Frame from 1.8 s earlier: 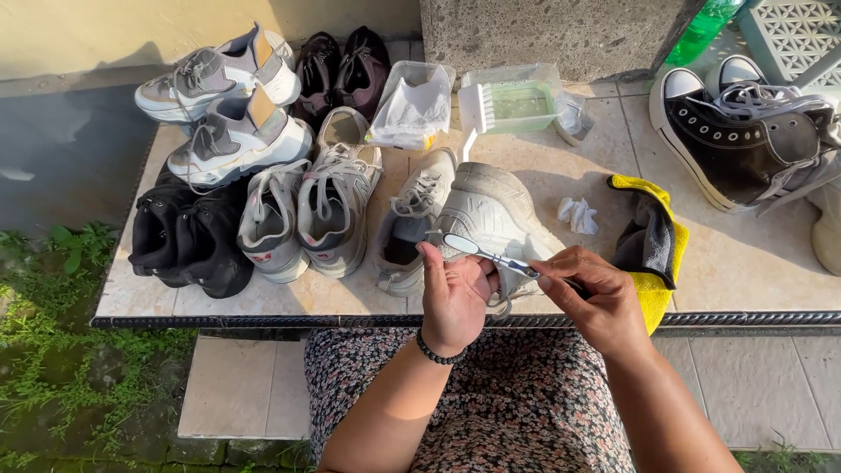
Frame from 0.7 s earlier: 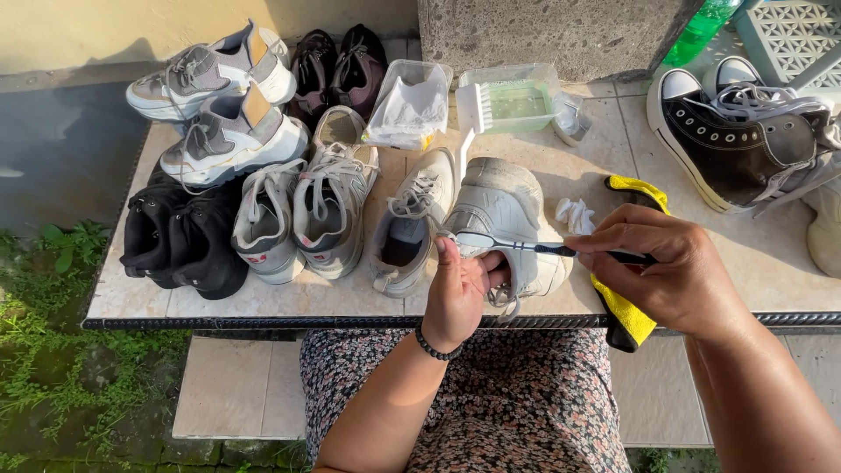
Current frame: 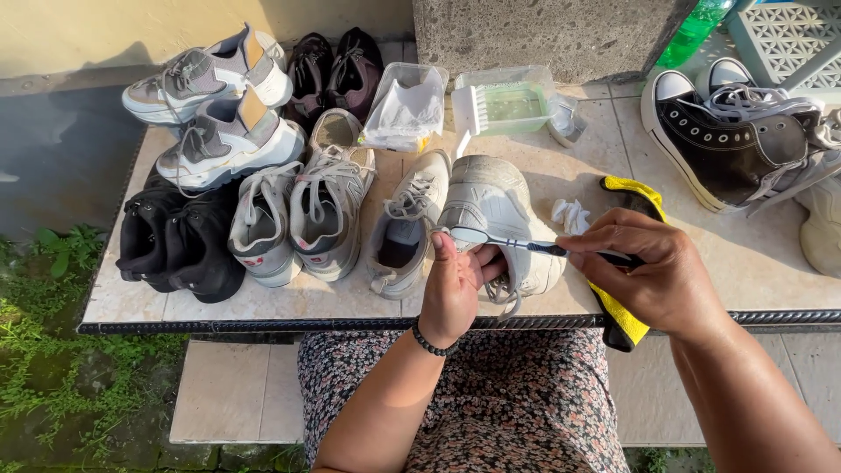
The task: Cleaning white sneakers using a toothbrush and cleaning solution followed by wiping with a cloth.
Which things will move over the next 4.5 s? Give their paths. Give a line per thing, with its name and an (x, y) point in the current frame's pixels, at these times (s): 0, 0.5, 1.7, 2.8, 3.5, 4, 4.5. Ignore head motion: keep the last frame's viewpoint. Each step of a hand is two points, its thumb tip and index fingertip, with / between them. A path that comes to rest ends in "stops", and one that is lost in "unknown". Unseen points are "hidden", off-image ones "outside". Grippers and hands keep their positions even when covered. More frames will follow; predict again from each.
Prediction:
white sneaker: (497, 223) (486, 224) (479, 215) (468, 223) (473, 228) (472, 233) (466, 235)
toothbrush: (539, 247) (545, 251) (516, 258) (552, 280) (542, 265) (553, 268) (567, 283)
left hand: (430, 241)/(501, 218) (411, 236)/(485, 215) (422, 216)/(441, 183) (458, 229)/(447, 211) (459, 243)/(449, 223) (459, 251)/(450, 229) (451, 257)/(461, 260)
right hand: (578, 256)/(562, 241) (572, 260)/(569, 251) (530, 280)/(527, 266) (563, 307)/(564, 296) (549, 294)/(550, 281) (567, 293)/(566, 283) (588, 308)/(584, 297)

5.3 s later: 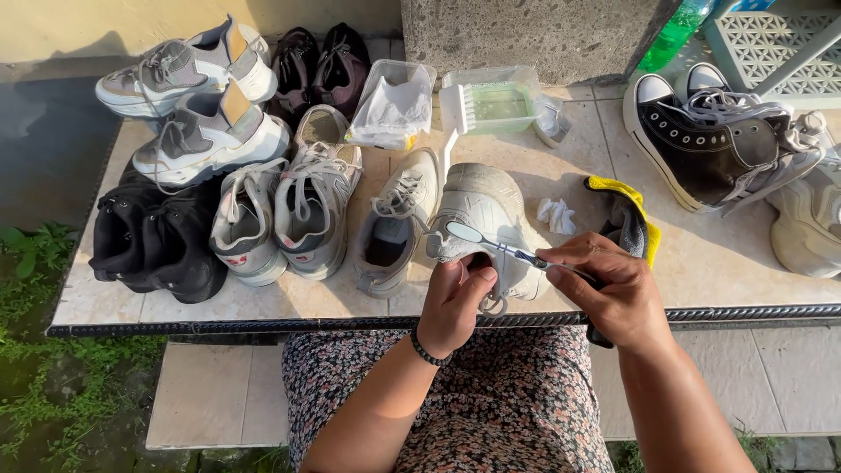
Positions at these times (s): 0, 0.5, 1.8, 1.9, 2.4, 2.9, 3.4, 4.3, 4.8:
white sneaker: (486, 230) (494, 234) (469, 243) (470, 243) (482, 242) (481, 238) (505, 232) (497, 232) (502, 220)
toothbrush: (518, 255) (549, 217) (568, 155) (564, 155) (536, 165) stops
yellow and grey cloth: (624, 230) (624, 230) (624, 230) (624, 230) (624, 230) (593, 268) (619, 298) (510, 285) (565, 285)
left hand: (498, 268)/(488, 227) (492, 269)/(473, 215) (432, 284)/(432, 249) (434, 282)/(437, 244) (416, 276)/(455, 268) (394, 240)/(463, 208) (437, 231)/(470, 200) (484, 245)/(511, 238) (478, 237)/(522, 222)
right hand: (546, 272)/(545, 256) (572, 239)/(568, 227) (544, 194)/(553, 160) (539, 196)/(549, 162) (600, 195)/(621, 165) (615, 198)/(626, 204) (720, 206)/(704, 221) (527, 236)/(532, 237) (533, 269)/(542, 259)

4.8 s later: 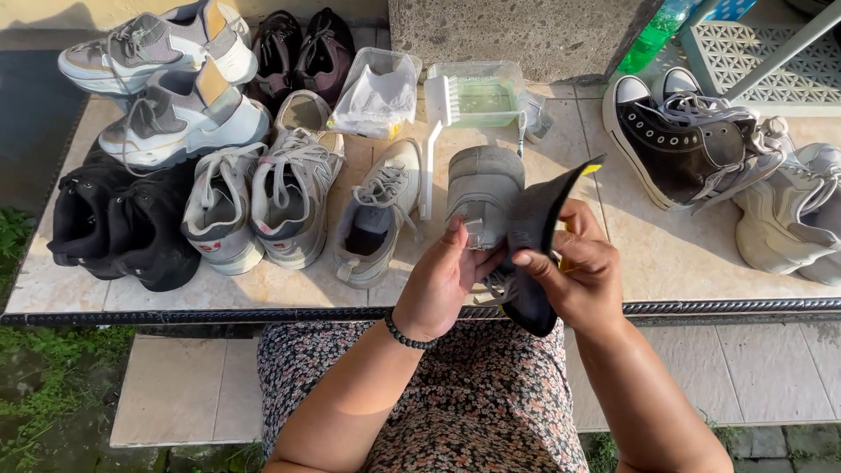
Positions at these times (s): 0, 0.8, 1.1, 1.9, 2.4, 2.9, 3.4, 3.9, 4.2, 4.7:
white sneaker: (482, 204) (465, 226) (461, 222) (457, 221) (474, 235) (452, 253) (445, 248) (426, 253) (413, 251) (445, 255)
yellow and grey cloth: (541, 243) (521, 227) (503, 213) (501, 204) (553, 220) (505, 212) (528, 237) (516, 232) (504, 233) (546, 237)
left hand: (458, 220)/(502, 207) (481, 255)/(463, 255) (491, 261)/(475, 274) (486, 253)/(478, 270) (466, 254)/(451, 259) (456, 253)/(440, 277) (418, 248)/(406, 271) (423, 265)/(410, 275) (411, 267)/(397, 275) (423, 276)/(421, 280)
right hand: (512, 254)/(521, 243) (496, 273)/(508, 254) (498, 269)/(517, 260) (493, 259)/(493, 237) (576, 220)/(569, 220) (482, 267)/(470, 237) (502, 267)/(501, 240) (457, 266)/(446, 236) (457, 277)/(445, 253) (539, 250)/(530, 236)

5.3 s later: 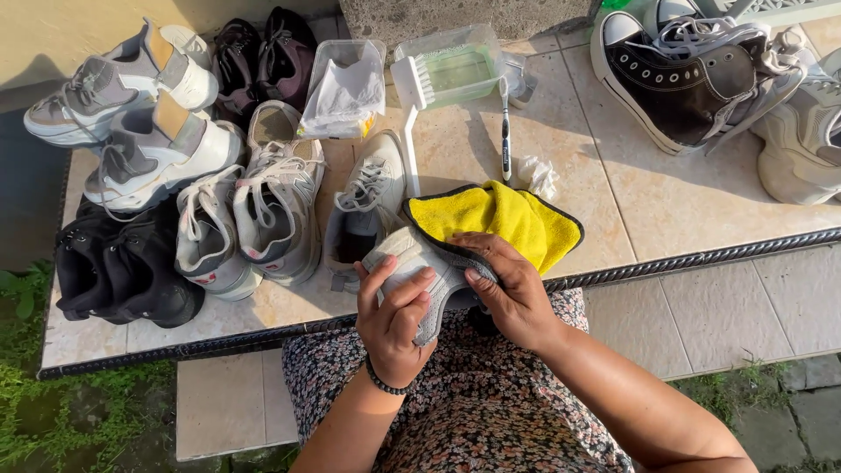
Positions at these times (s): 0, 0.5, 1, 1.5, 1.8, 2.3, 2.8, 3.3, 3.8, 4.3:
white sneaker: (431, 273) (443, 265) (433, 273) (440, 266) (451, 259) (445, 260) (445, 252) (443, 253) (421, 260) (413, 260)
yellow and grey cloth: (499, 230) (525, 215) (503, 234) (506, 216) (530, 220) (516, 219) (529, 221) (533, 219) (500, 230) (495, 228)
left hand: (427, 294)/(431, 303) (429, 297)/(432, 303) (430, 296)/(434, 304) (425, 292)/(431, 302) (427, 292)/(432, 300) (421, 294)/(424, 312) (417, 284)/(421, 295) (420, 288)/(422, 297) (419, 277)/(421, 286) (438, 275)/(434, 267)
right hand: (467, 267)/(452, 248) (515, 226)/(508, 229) (472, 265)/(455, 251) (492, 242)/(481, 225) (542, 219)/(527, 215) (505, 244)/(496, 220) (525, 229)/(515, 214) (530, 228)/(524, 198) (485, 272)/(455, 241) (470, 268)/(450, 245)

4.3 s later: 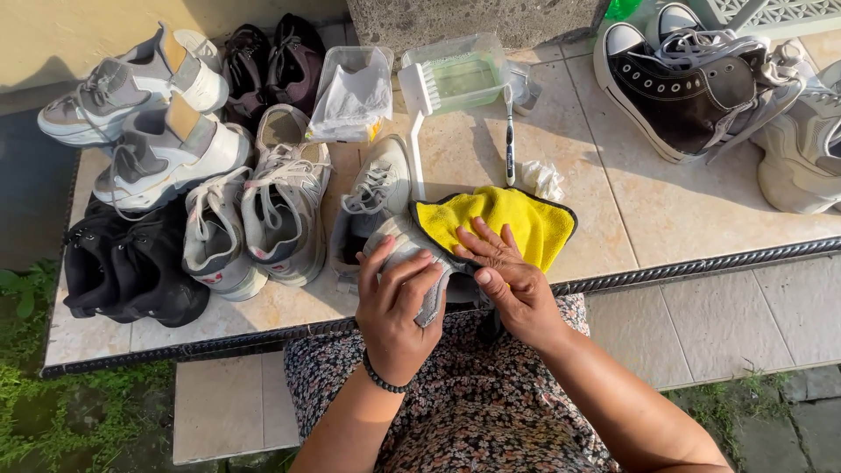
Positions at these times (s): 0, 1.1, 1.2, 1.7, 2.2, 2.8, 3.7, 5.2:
white sneaker: (418, 260) (448, 266) (454, 262) (437, 279) (443, 259) (440, 254) (448, 248) (448, 243)
yellow and grey cloth: (499, 230) (520, 222) (531, 223) (507, 236) (522, 229) (517, 218) (530, 222) (588, 205)
left hand: (442, 276)/(439, 267) (434, 299)/(449, 299) (430, 302)/(448, 299) (459, 310)/(462, 307) (440, 289)/(435, 287) (434, 274)/(427, 271) (426, 270)/(416, 268) (422, 272)/(414, 270)
right hand: (474, 269)/(454, 247) (502, 249)/(493, 220) (515, 242)/(513, 213) (480, 275)/(460, 272) (509, 236)/(501, 217) (502, 249)/(493, 233) (518, 238)/(513, 217) (508, 145)/(532, 136)

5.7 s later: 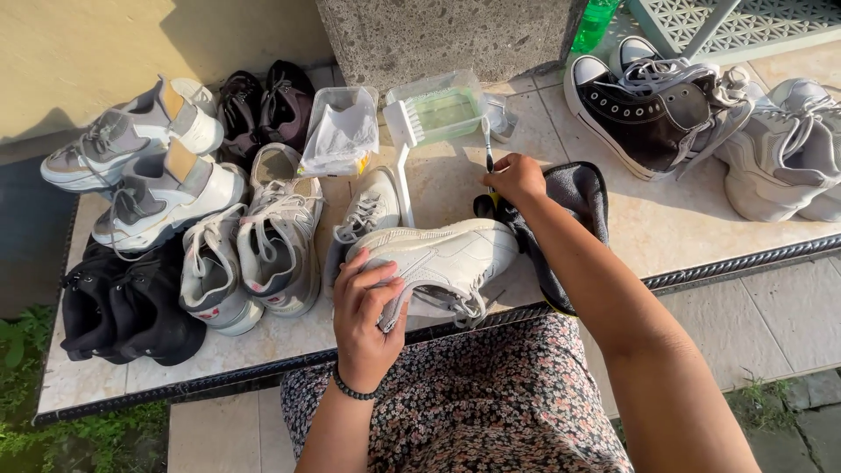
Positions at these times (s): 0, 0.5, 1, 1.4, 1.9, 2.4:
toothbrush: (488, 152) (507, 144) (498, 104) (464, 105) (455, 105) (472, 109)
right hand: (483, 183)/(497, 176) (491, 173)/(504, 170) (478, 135)/(491, 133) (476, 133)/(462, 115) (473, 130)/(454, 119) (477, 140)/(469, 124)

